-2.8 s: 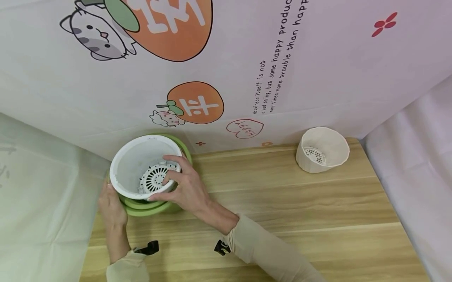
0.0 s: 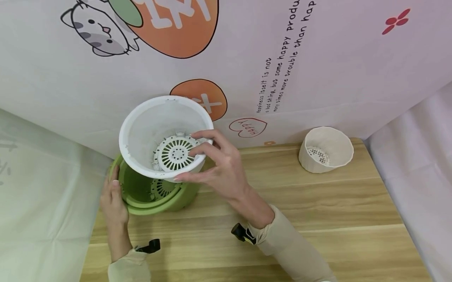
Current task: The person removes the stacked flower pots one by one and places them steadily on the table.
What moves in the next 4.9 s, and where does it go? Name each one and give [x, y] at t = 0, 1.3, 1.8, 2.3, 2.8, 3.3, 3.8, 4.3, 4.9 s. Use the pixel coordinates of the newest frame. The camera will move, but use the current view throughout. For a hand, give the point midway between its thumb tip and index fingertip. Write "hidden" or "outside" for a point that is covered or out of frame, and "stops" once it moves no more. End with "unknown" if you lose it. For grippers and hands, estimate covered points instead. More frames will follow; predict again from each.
white plastic flower pot: [167, 139] [200, 136] [213, 136] [226, 138] [234, 140] [243, 142] [253, 145] [262, 147] [270, 149]
right hand: [189, 170] [218, 162] [230, 160] [243, 162] [250, 164] [256, 167] [266, 169] [274, 172] [281, 174]

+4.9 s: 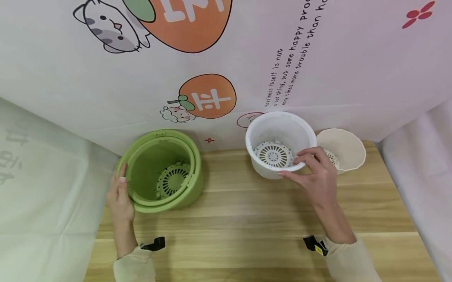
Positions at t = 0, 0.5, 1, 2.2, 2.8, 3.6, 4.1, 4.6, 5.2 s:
white plastic flower pot: [280, 144] [288, 147] [291, 149] [294, 151] [294, 152] stops
right hand: [292, 169] [299, 171] [301, 172] [301, 173] [301, 173] [297, 169] [294, 170] [291, 170] [293, 167]

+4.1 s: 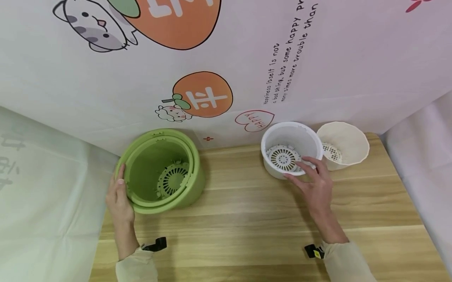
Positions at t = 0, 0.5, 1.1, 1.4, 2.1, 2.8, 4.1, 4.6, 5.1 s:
right hand: [295, 169] [292, 169] [294, 166] [293, 165] [276, 165] [253, 167] [215, 176] [199, 182] [193, 183]

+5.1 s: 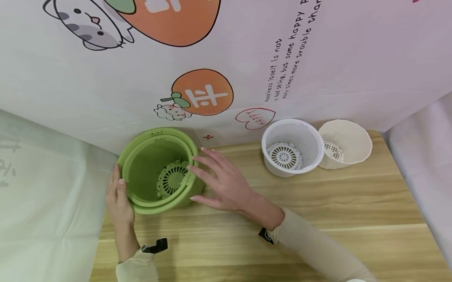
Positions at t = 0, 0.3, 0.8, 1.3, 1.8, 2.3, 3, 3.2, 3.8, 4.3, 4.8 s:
right hand: [194, 183] [191, 184] [189, 185] [186, 185] [183, 184] [180, 183] [175, 183] [177, 184] [178, 187] [180, 192] [179, 194]

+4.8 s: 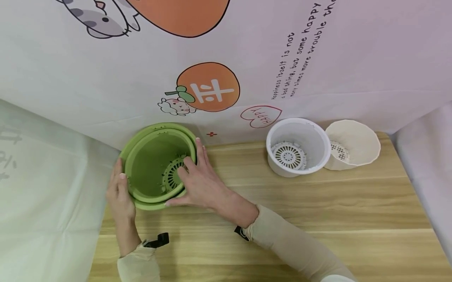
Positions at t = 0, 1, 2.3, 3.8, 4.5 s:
medium green flower pot: [160, 165] [160, 164] [155, 160] [135, 154] [131, 150]
left hand: [124, 165] [124, 165] [120, 170] stops
right hand: [181, 191] [183, 193] [179, 190] [169, 192] [170, 193]

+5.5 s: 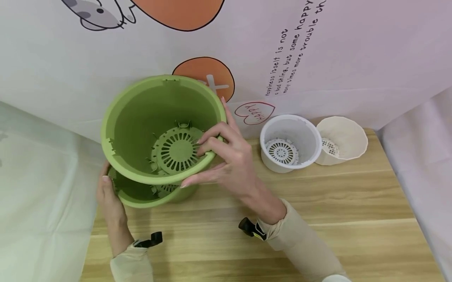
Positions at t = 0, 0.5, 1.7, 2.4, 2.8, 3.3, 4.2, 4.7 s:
medium green flower pot: [164, 131] [193, 124] [220, 121] [227, 128] [228, 132] [230, 137] [232, 144] [231, 146]
right hand: [196, 173] [225, 165] [248, 162] [251, 165] [251, 168] [250, 170] [251, 174] [250, 174]

